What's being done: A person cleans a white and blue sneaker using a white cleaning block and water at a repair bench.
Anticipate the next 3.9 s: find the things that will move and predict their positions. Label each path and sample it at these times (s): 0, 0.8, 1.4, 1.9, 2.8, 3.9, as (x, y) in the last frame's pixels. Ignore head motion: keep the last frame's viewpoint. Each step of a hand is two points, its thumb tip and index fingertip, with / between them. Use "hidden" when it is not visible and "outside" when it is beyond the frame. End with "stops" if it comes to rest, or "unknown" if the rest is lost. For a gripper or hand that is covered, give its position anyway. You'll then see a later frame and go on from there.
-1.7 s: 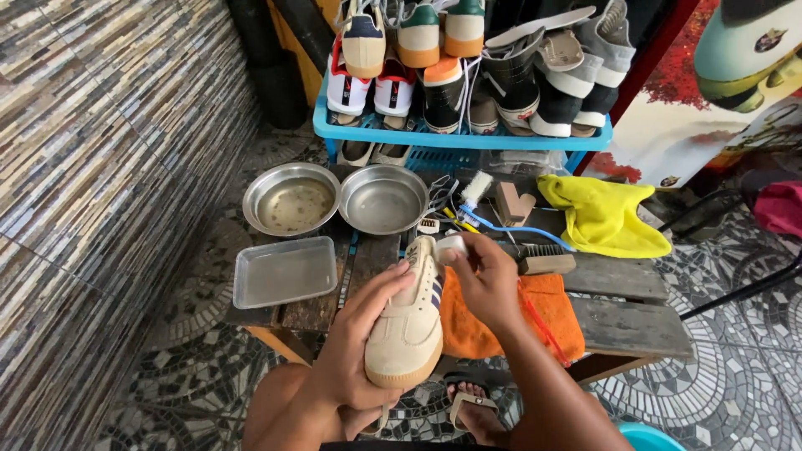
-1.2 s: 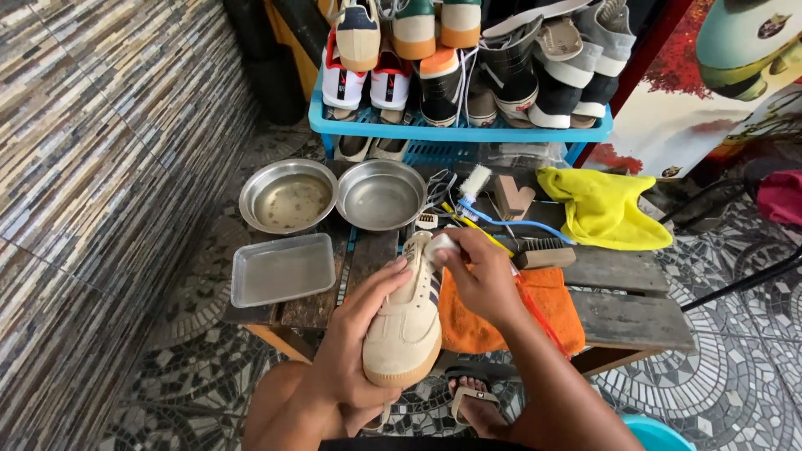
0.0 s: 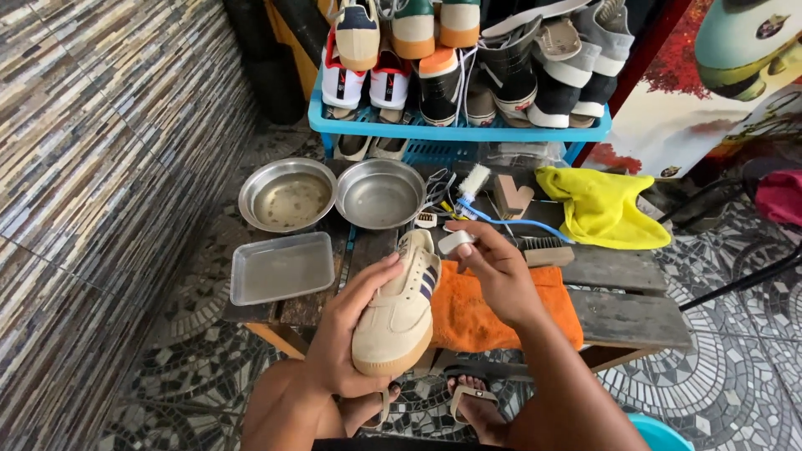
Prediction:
cream sneaker with blue stripes: (399, 307) (409, 324) (421, 315) (424, 306) (420, 305) (417, 306)
white cleaning block: (455, 243) (484, 243) (469, 242) (446, 256) (481, 299) (483, 303)
left hand: (391, 372)/(402, 266) (408, 397)/(419, 315) (408, 379)/(429, 329) (411, 404)/(427, 333) (414, 269)/(422, 245) (406, 263)/(416, 257)
right hand: (463, 244)/(447, 229) (503, 237)/(475, 229) (486, 231)/(454, 225) (456, 247)/(433, 241) (469, 296)/(482, 280) (440, 268)/(442, 250)

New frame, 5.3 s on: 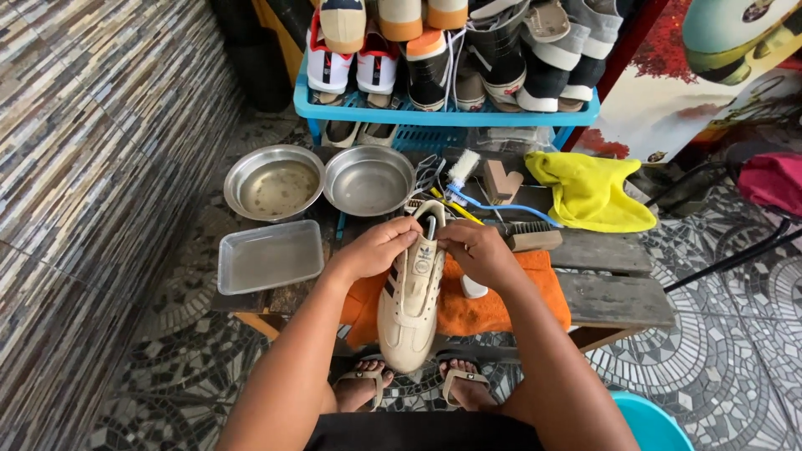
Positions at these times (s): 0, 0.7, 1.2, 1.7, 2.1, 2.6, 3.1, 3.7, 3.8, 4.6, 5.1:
cream sneaker with blue stripes: (411, 291) (410, 290) (410, 290) (410, 290) (410, 291) (415, 290) (412, 294) (404, 290) (400, 287) (355, 325) (367, 317)
white cleaning block: (474, 287) (474, 287) (474, 287) (474, 287) (474, 287) (474, 287) (474, 288) (461, 258) (454, 251) (416, 270) (427, 254)
left hand: (414, 233)/(417, 247) (411, 234)/(419, 242) (417, 239)/(422, 244) (414, 238)/(417, 243) (412, 237)/(401, 227) (448, 310)/(399, 244) (427, 244)/(395, 233) (414, 238)/(405, 241) (401, 234)/(401, 235) (375, 262)/(379, 265) (373, 244)/(377, 268)
right hand: (442, 240)/(432, 237) (446, 246)/(425, 224) (442, 241)/(433, 235) (441, 238)/(430, 235) (451, 240)/(443, 226) (474, 274)/(470, 267) (470, 285)/(468, 274) (465, 258)/(465, 251) (459, 246)/(458, 245) (423, 262)/(418, 261) (434, 253)/(424, 246)

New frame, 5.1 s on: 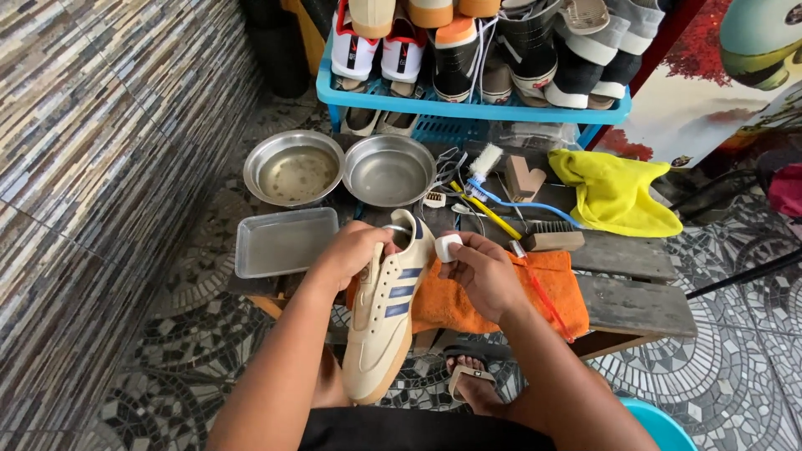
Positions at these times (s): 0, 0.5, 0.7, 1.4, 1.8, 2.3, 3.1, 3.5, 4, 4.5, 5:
cream sneaker with blue stripes: (385, 307) (399, 294) stops
white cleaning block: (449, 247) (468, 238) (458, 235) (453, 233) (435, 240) (443, 233) (439, 232) (429, 244) (440, 236) (442, 234) (450, 242)
left hand: (394, 234)/(397, 258) (411, 225)/(412, 250) (415, 229)/(416, 251) (419, 229)/(422, 253) (414, 228)/(417, 249) stops
right hand: (454, 246)/(444, 239) (464, 243)/(467, 225) (456, 245)/(458, 222) (454, 231)/(457, 226) (427, 252)/(436, 237) (439, 243)/(447, 231) (433, 245)/(442, 227) (426, 253)/(431, 246) (437, 245)/(445, 234) (439, 243)/(446, 232) (452, 245)/(453, 237)

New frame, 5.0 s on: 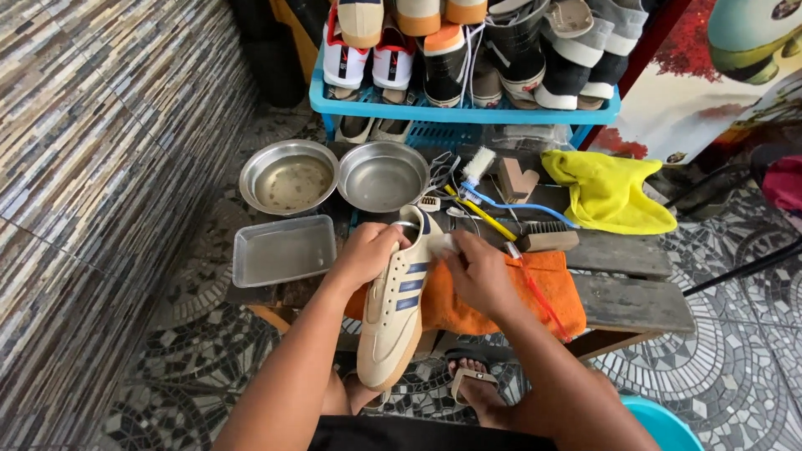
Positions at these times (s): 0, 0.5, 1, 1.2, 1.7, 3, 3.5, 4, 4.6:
white cleaning block: (444, 246) (428, 252) (427, 250) (409, 263) (444, 233) (425, 241) (418, 248) (444, 236) (411, 251)
right hand: (446, 249)/(447, 240) (438, 262)/(433, 246) (436, 260)/(430, 243) (421, 266)/(410, 252) (442, 241)/(440, 223) (419, 252)/(428, 235) (416, 258)/(421, 242) (442, 244)/(444, 228) (409, 256)/(411, 240)

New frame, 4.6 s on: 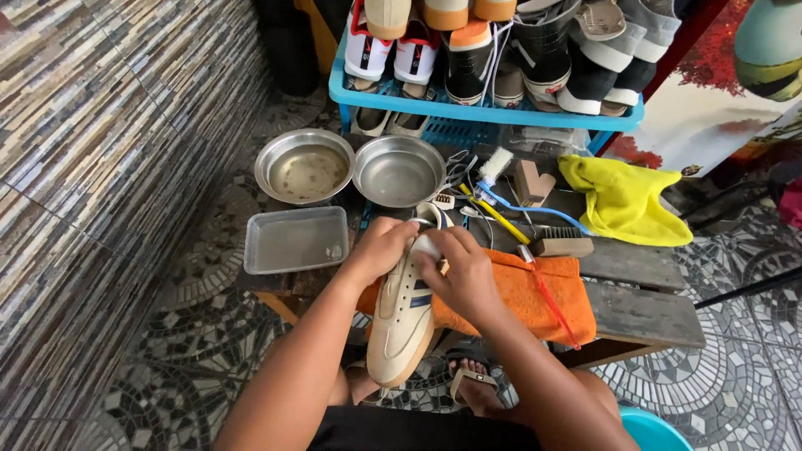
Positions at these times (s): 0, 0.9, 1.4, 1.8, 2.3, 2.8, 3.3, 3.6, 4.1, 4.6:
white cleaning block: (426, 248) (424, 254) (436, 242) (429, 247) (417, 273) (431, 258) (427, 266) (440, 268) (439, 268) (410, 271)
right hand: (423, 252)/(426, 236) (418, 261)/(422, 243) (432, 247)/(436, 230) (428, 254)/(428, 235) (411, 283)/(411, 261) (430, 270)/(429, 250) (429, 271)/(425, 253) (437, 274)/(436, 256) (437, 274)/(436, 258) (407, 277)/(402, 262)

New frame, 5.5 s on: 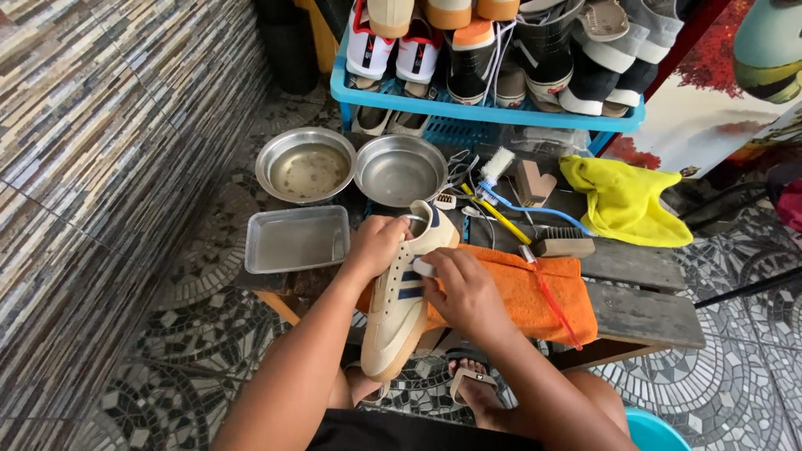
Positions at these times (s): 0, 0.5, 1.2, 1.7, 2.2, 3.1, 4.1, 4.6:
white cleaning block: (424, 267) (449, 256) (413, 271) (449, 262) (439, 269) (407, 288) (424, 276) (448, 279)
right hand: (427, 275)/(422, 258) (450, 264)/(453, 250) (412, 277)/(415, 261) (445, 271)/(454, 256) (436, 277)/(446, 263) (406, 294)/(406, 281) (417, 286)/(427, 266) (446, 287)/(455, 276)

